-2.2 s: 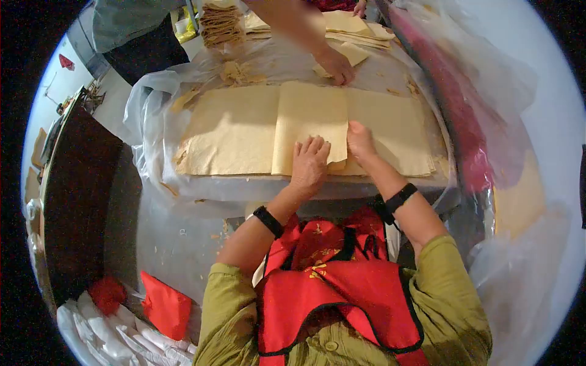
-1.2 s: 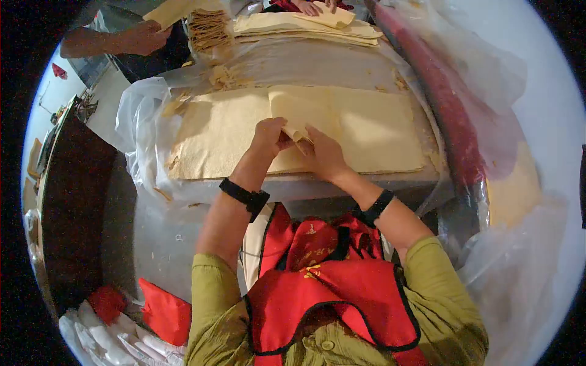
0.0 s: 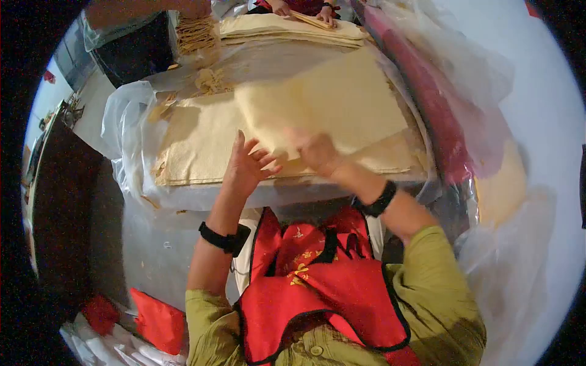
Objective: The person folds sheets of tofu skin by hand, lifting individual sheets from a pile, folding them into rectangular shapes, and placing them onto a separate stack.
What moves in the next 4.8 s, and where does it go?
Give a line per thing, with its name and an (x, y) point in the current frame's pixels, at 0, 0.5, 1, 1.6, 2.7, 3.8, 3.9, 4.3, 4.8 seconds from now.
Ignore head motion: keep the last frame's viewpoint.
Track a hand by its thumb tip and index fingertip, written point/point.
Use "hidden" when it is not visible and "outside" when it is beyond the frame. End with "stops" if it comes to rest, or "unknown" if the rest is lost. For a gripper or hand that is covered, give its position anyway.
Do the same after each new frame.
pale yellow tofu skin sheet: (311, 108) (294, 133) (285, 137) (268, 126) (271, 135) (290, 140) (290, 141) (293, 141) (289, 144)
left hand: (243, 134)/(262, 139) (238, 155)/(227, 151) (272, 194)/(267, 162) (264, 165)/(259, 148) (242, 124)/(246, 123) (301, 130)/(293, 119) (294, 132)/(289, 119) (282, 135)/(280, 131) (283, 136)/(286, 132)
right hand: (293, 144)/(289, 134) (346, 150)/(347, 137) (377, 137)/(388, 133) (287, 137)/(294, 132) (270, 152)/(273, 126) (313, 123)/(312, 111) (308, 139)/(303, 127) (309, 131)/(315, 116) (317, 104)/(307, 109)

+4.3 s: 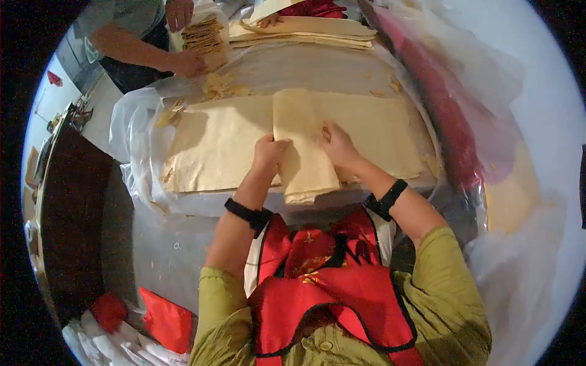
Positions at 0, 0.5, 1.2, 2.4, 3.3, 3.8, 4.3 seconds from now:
pale yellow tofu skin sheet: (302, 145) (297, 148) (283, 125) (311, 64) stops
pale yellow tofu skin sheet: (229, 142) (229, 142) (229, 142) (229, 142) (326, 133) (282, 135) (272, 134)
left hand: (290, 141)/(288, 137) (289, 145)/(292, 140) (286, 144)/(285, 136) (294, 165)/(287, 151) (371, 163)/(360, 148) (275, 157)/(283, 157) (292, 173)/(305, 182)
right hand: (316, 138)/(323, 121) (323, 112)/(313, 116) (326, 152)/(320, 146) (382, 104)/(379, 106) (381, 133)/(382, 134) (325, 141)/(330, 147) (309, 127)/(313, 130)

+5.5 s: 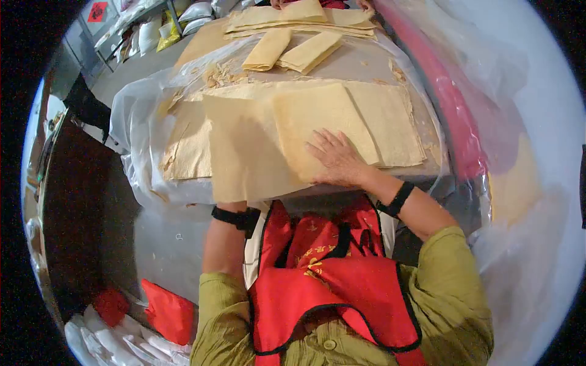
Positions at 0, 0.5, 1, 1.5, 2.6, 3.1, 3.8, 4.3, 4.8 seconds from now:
pale yellow tofu skin sheet: (288, 137) (319, 133) (314, 133) (329, 128) (332, 131) (338, 131) (308, 110) (294, 58) (302, 60)
small torn tofu skin scrap: hidden hidden hidden hidden (342, 109) (338, 108) (385, 116) (343, 120) (299, 131)
left hand: (233, 134)/(248, 127) (305, 114)/(286, 106) (302, 125)/(280, 111) (312, 110)/(315, 109) (329, 118)/(321, 108) (342, 143)/(342, 126) (293, 123)/(301, 109) (281, 117)/(280, 113) (190, 178)/(189, 175)
right hand: (315, 178)/(310, 143) (315, 175)/(309, 159) (333, 151)/(331, 128) (339, 152)/(333, 130) (358, 144)/(358, 125) (347, 143)/(353, 122) (393, 118)/(390, 119) (365, 118)/(360, 117) (307, 136)/(304, 121)

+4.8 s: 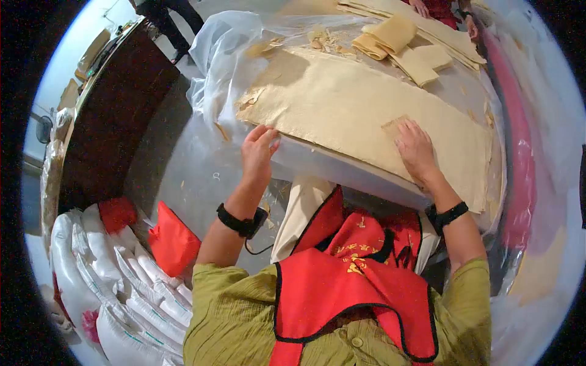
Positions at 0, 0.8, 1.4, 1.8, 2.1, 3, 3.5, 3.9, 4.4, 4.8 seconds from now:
pale yellow tofu skin sheet: (362, 112) (399, 106) (405, 128) (411, 132) (428, 128) (419, 126) (393, 130) (382, 128) (362, 127) (366, 124)
small torn tofu skin scrap: (396, 133) (432, 137) (456, 141) (467, 155) (472, 150) (458, 141) (422, 144) (422, 144) hidden hidden
left hand: (270, 129)/(268, 125) (378, 137)/(393, 121) (390, 145)/(387, 128) (385, 114)/(382, 113) (405, 103)/(404, 102) (370, 126)/(374, 113) (381, 135)/(372, 110) (379, 138)/(369, 124) (345, 111)/(346, 112) (350, 102)/(344, 95)
right hand: (401, 141)/(403, 125) (400, 146)/(400, 131) (465, 154)/(461, 149) (401, 201)/(402, 185) (377, 161)/(385, 150) (450, 163)/(459, 154) (459, 157)/(468, 149) (439, 142)/(448, 128) (385, 130)/(393, 112) (371, 131)/(383, 107)

